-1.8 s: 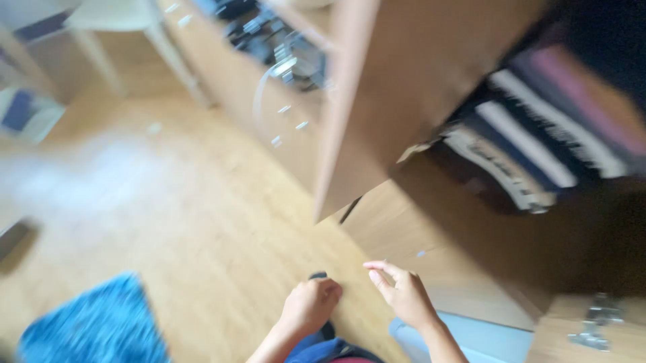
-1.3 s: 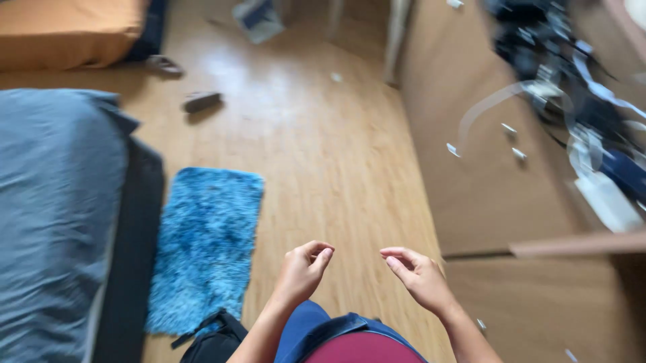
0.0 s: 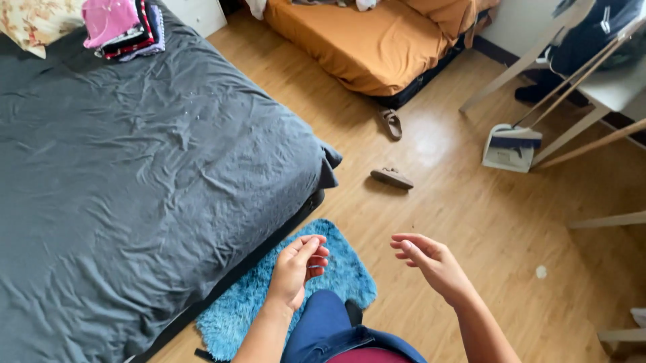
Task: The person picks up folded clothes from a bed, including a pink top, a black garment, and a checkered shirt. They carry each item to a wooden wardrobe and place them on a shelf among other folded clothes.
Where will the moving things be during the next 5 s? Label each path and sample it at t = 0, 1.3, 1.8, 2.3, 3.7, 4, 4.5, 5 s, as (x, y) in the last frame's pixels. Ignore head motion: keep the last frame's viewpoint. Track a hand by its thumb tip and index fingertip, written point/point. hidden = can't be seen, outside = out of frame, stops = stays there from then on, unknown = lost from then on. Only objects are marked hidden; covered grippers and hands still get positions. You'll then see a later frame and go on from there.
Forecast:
folded clothes bundle with pink buttoned top: (111, 18) (111, 18) (111, 18) (111, 18) (111, 18) (111, 18) (72, 25) (70, 18)
left hand: (313, 236)/(323, 238) (312, 30)/(317, 31) (269, 12)/(273, 14) outside (111, 40)/(119, 47) (96, 30)/(111, 48) (85, 36)/(96, 51) (85, 26)/(83, 35)
right hand: (406, 240)/(395, 236) (392, 19)/(383, 30) outside outside outside outside/(104, 5) (90, 2)/(98, 8) outside/(105, 10)

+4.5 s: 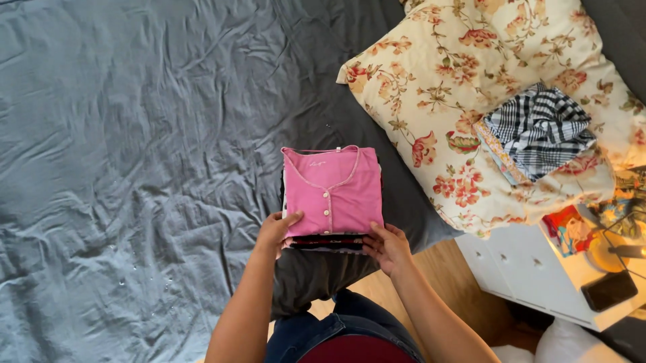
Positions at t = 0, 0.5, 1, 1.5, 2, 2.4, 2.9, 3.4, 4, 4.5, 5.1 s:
folded clothes bundle with pink buttoned top: (332, 193) (330, 196) (325, 211) (325, 202) (283, 244) outside outside outside outside outside outside
left hand: (299, 212)/(292, 215) (297, 220)/(300, 209) (291, 242)/(294, 215) (287, 209)/(289, 205) (244, 276)/(248, 260) outside outside outside outside outside outside
right hand: (374, 223)/(380, 224) (375, 228)/(362, 239) (407, 203)/(365, 211) (357, 198)/(350, 191) (316, 230)/(305, 216) (283, 330)/(259, 299) outside outside outside outside outside

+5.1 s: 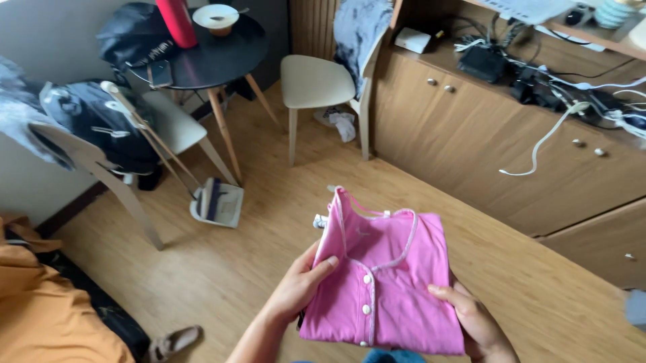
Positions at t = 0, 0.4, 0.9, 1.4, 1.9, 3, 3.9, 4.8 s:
folded clothes bundle with pink buttoned top: (383, 281) (461, 243) (533, 211) (644, 202) outside outside outside outside
left hand: (336, 255)/(343, 235) (405, 227)/(406, 210) (479, 193)/(478, 179) (576, 193)/(559, 175) outside/(623, 189) outside outside outside
right hand: (434, 283)/(424, 253) (508, 247)/(487, 219) (573, 228)/(549, 205) outside/(629, 197) outside outside outside outside

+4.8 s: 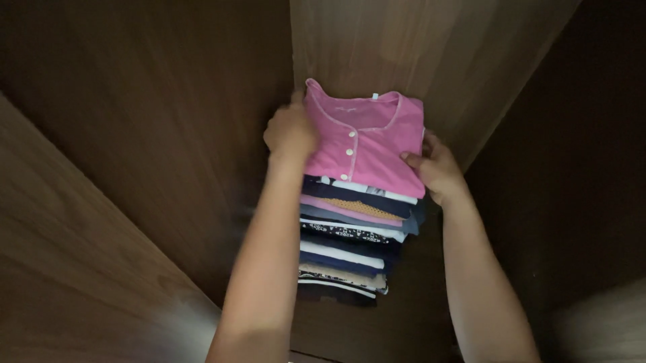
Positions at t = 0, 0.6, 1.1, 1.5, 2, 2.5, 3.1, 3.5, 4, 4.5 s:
folded clothes bundle with pink buttoned top: (363, 143) (350, 139) (350, 148) (346, 136) (353, 133) (353, 133) hidden hidden hidden hidden
left hand: (312, 126)/(301, 89) (345, 132)/(340, 119) (370, 152)/(358, 126) (361, 135)/(347, 115) (338, 169)/(323, 143) outside outside outside unknown
right hand: (405, 152)/(422, 129) (349, 138)/(353, 123) (397, 164)/(393, 169) (406, 146)/(400, 156) (380, 164)/(386, 144) outside outside outside unknown

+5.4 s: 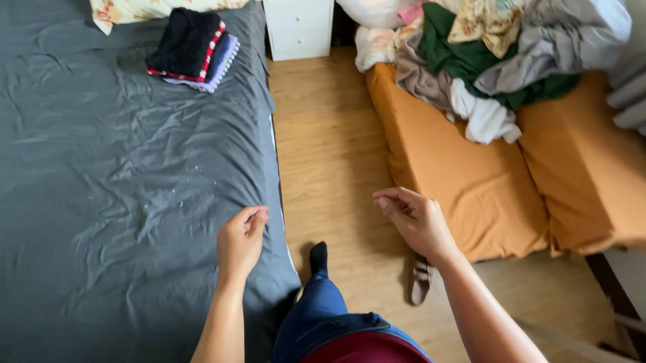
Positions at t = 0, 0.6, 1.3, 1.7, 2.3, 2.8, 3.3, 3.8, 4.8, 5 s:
folded bundle of black rosette top and red patterned garment: (187, 45) (187, 45) (187, 45) (187, 45) (187, 45) outside outside outside outside outside
left hand: (263, 211)/(264, 207) (272, 86)/(279, 91) (215, 56)/(220, 60) (212, 73)/(216, 84) (220, 75)/(226, 92) (224, 53)/(222, 62) (234, 59)/(214, 63) (216, 51)/(219, 70) (287, 26)/(275, 36) (303, 27)/(290, 37)
right hand: (381, 201)/(379, 194) (348, 67)/(343, 72) outside/(287, 7) outside/(271, 8) (257, 25)/(260, 47) (254, 22)/(249, 55) (252, 5)/(250, 29) (242, 8)/(240, 26) outside/(312, 2) (335, 7)/(330, 18)

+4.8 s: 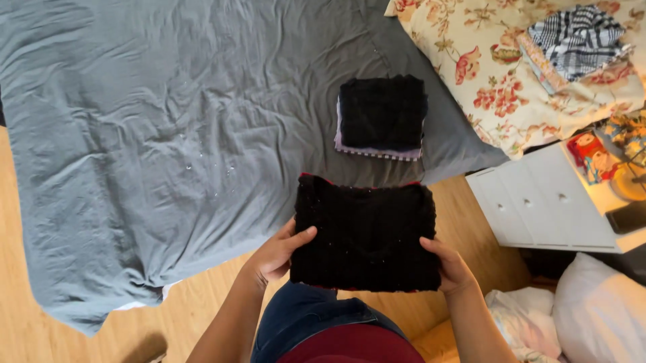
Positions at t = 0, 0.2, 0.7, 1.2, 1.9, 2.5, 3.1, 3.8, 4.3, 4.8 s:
folded bundle of black rosette top and red patterned garment: (365, 237) (367, 277) (296, 335) (222, 341) outside outside outside outside outside outside
left hand: (312, 228)/(317, 210) (321, 251)/(324, 229) (276, 270)/(289, 254) (233, 262)/(255, 259) (84, 272)/(114, 263) outside outside outside outside outside
right hand: (423, 239)/(405, 234) (423, 266)/(409, 262) (386, 300)/(371, 299) (356, 316)/(349, 289) (224, 280)/(223, 258) (44, 262)/(50, 253) outside outside outside outside

